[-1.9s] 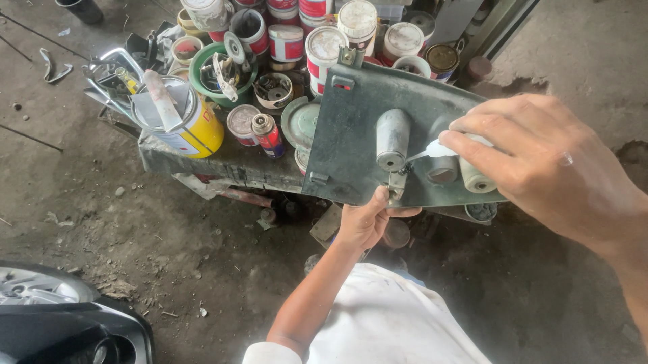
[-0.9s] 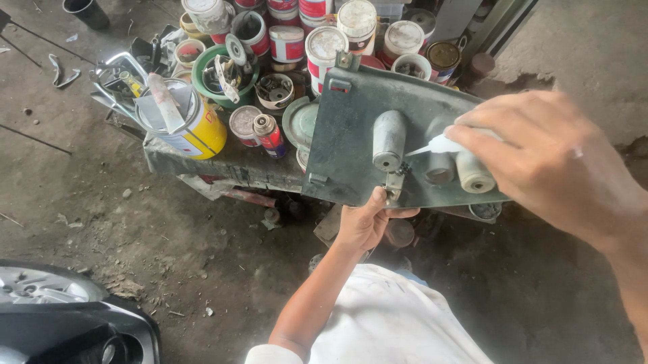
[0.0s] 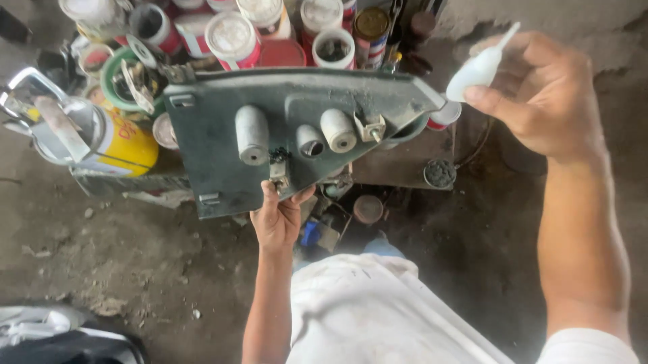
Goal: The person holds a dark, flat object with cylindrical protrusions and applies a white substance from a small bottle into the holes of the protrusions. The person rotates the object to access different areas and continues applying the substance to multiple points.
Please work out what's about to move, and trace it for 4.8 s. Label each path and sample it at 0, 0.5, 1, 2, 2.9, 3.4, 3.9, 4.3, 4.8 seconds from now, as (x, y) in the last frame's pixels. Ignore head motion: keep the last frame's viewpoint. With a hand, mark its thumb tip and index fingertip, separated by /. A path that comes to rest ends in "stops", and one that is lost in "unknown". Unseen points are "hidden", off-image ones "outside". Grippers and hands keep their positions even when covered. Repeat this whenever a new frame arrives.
dark grey triangular plastic car trim panel: (278, 131) (294, 158) (320, 153) (313, 173) (317, 196) (328, 188) (329, 221) (336, 236) (337, 244)
small white glue bottle: (478, 71) (403, 175) (402, 172) (401, 166) stops
left hand: (265, 186)/(272, 168) (287, 200)/(297, 191) (291, 194)/(293, 181) (272, 169)/(282, 168) (216, 175)/(261, 175) (270, 179)/(293, 167) (286, 202)/(295, 194) (296, 227)/(299, 218) (286, 241)/(297, 227)
right hand: (468, 93)/(473, 68) (402, 178)/(406, 168) (398, 173)/(411, 156) (341, 202)/(340, 184) (368, 201)/(366, 189) (343, 226)/(345, 208) (437, 208)/(438, 203) (442, 181)/(447, 177) (451, 177)/(453, 178)

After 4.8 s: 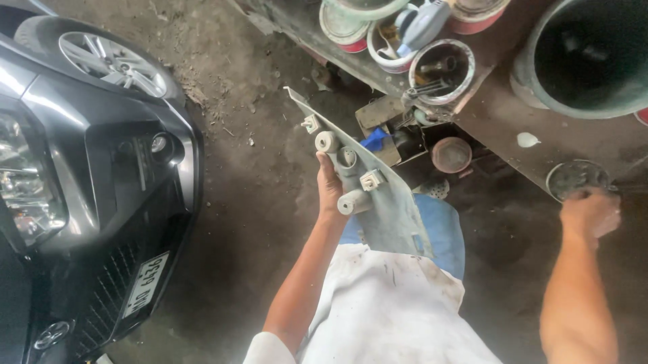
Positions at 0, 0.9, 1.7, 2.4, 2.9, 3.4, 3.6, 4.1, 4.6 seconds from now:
dark grey triangular plastic car trim panel: (370, 190) (327, 161) (320, 158) (317, 154) (319, 156) (324, 161) (330, 153) (281, 119) (284, 111)
left hand: (318, 155)/(344, 144) (257, 130)/(297, 114) (250, 120)/(298, 106) (246, 119)/(297, 102) (241, 117)/(291, 99) (248, 117)/(296, 101) (255, 109)/(297, 94) (284, 98)/(299, 100) (304, 84)/(305, 110)
right hand: (583, 194)/(585, 196) (261, 164)/(269, 146) (246, 143)/(265, 130) (247, 149)/(267, 138) (246, 154)/(266, 141) (258, 150)/(276, 137) (345, 141)/(355, 124) (581, 221)/(577, 219) (519, 232)/(523, 232)

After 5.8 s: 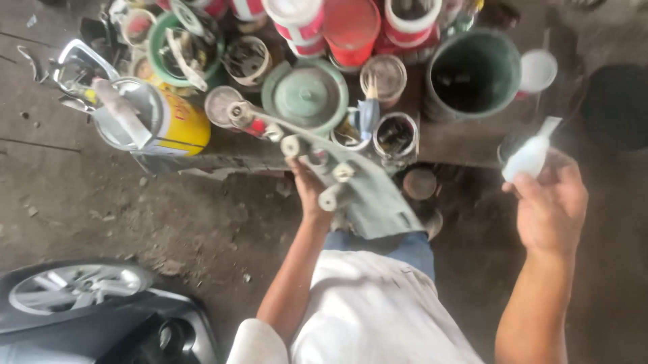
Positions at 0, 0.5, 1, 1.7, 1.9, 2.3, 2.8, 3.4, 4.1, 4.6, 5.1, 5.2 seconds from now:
dark grey triangular plastic car trim panel: (352, 187) (352, 195) (356, 197) (355, 196) (355, 196) (352, 195) (353, 195) (353, 193) (353, 195) (355, 191) (337, 162) (331, 161)
small white glue bottle: (529, 157) (425, 202) (383, 217) (374, 212) (374, 212) (377, 214) (376, 220) (377, 220) (373, 211) (386, 205) (483, 171) (497, 181)
left hand: (290, 162)/(309, 145) (284, 163)/(320, 139) (281, 169)/(314, 145) (280, 167)/(312, 144) (281, 167)/(312, 144) (278, 166)/(311, 143) (278, 167)/(311, 144) (279, 164)/(312, 143) (281, 163)/(312, 141) (285, 161)/(315, 142) (309, 164)/(300, 159) (311, 170)/(295, 167)
right hand: (518, 174)/(534, 155) (430, 224)/(446, 195) (379, 231)/(395, 201) (367, 222)/(385, 191) (366, 222)/(384, 194) (371, 223)/(389, 193) (370, 228)/(388, 196) (374, 228)/(389, 197) (370, 218)/(387, 187) (386, 212)/(403, 185) (484, 189)/(492, 161) (495, 197)/(497, 172)

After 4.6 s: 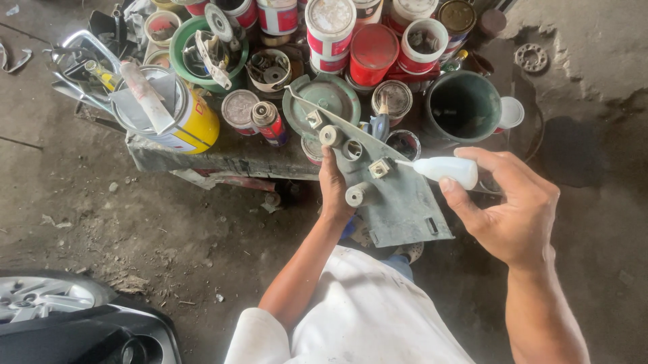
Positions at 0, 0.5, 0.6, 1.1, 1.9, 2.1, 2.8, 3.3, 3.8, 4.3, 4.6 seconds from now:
dark grey triangular plastic car trim panel: (382, 182) (367, 154) (365, 151) (379, 172) (401, 189) (394, 195) (369, 184) (405, 184) (429, 173) (423, 180) (420, 178)
small white glue bottle: (446, 170) (506, 161) (510, 175) (508, 203) (466, 178) (458, 167) (451, 162) (451, 162) hidden hidden hidden
left hand: (323, 147)/(344, 137) (342, 153)/(330, 151) (346, 157)/(328, 155) (343, 161)/(340, 165) (373, 192)/(374, 194) (367, 193)/(369, 199) (344, 164)/(344, 159) (364, 158)/(370, 157) (386, 139)/(391, 133) (382, 142)/(390, 138) (379, 140)/(387, 138)
right hand: (445, 176)/(462, 153) (505, 177)/(512, 154) (508, 190)/(509, 169) (503, 216)/(511, 203) (458, 182)/(466, 176) (453, 169)/(460, 163) (491, 180)/(492, 177) (505, 170)/(507, 171) (510, 170)/(509, 161) (489, 183)/(491, 170) (488, 184)/(490, 170)

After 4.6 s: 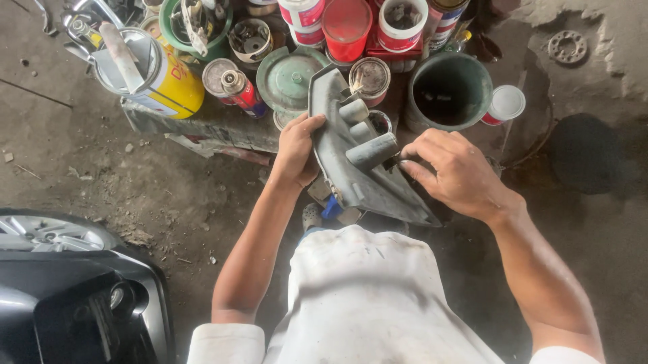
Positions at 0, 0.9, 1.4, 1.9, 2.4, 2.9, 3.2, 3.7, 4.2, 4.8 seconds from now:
dark grey triangular plastic car trim panel: (361, 160) (343, 153) (343, 140) (338, 165) (336, 175) (357, 144) (365, 138) (374, 138) (376, 138) (383, 140)
left hand: (321, 117)/(330, 115) (300, 109)/(311, 105) (297, 100)/(309, 96) (299, 112)/(326, 103) (308, 112)/(336, 103) (312, 84)/(324, 80) (327, 65)/(342, 68) (337, 63)/(351, 68) (341, 62)/(355, 66) (348, 65)/(361, 72)
right hand: (406, 168)/(408, 153) (412, 156)/(417, 140) (416, 134)/(418, 120) (458, 134)/(459, 127) (477, 131)/(479, 124) (431, 175)/(431, 153) (434, 166)/(429, 148) (430, 159)/(435, 143) (434, 163)/(431, 152) (435, 172)/(423, 159)

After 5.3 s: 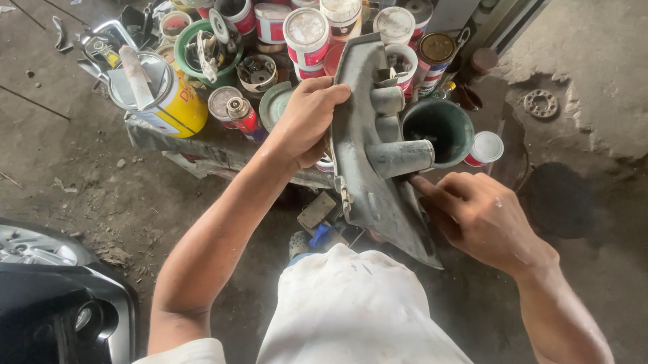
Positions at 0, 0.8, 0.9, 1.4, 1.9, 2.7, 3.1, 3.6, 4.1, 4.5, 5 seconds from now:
dark grey triangular plastic car trim panel: (377, 159) (374, 152) (374, 155) (360, 155) (324, 176) (339, 128) (345, 123) (347, 117) stops
small white glue bottle: hidden (429, 186) (429, 186) (429, 186) (423, 193) (433, 152) (423, 145) (423, 136) (423, 131) (425, 133) (426, 136)
left hand: (349, 89)/(361, 92) (346, 82)/(361, 83) (347, 83)/(362, 76) (324, 106)/(330, 89) (286, 151)/(290, 140) (296, 80)/(309, 69) (303, 68)/(318, 59) (306, 63)/(321, 59) (310, 60)/(326, 58) stops
right hand: (432, 208)/(416, 182) (470, 209)/(478, 179) (471, 209)/(477, 185) (476, 187)/(482, 173) (420, 196)/(435, 184) (437, 168)/(445, 139) (428, 161)/(430, 132) (425, 150)/(425, 122) (422, 144)/(423, 120) (424, 147)/(427, 121) (425, 150)/(430, 124)

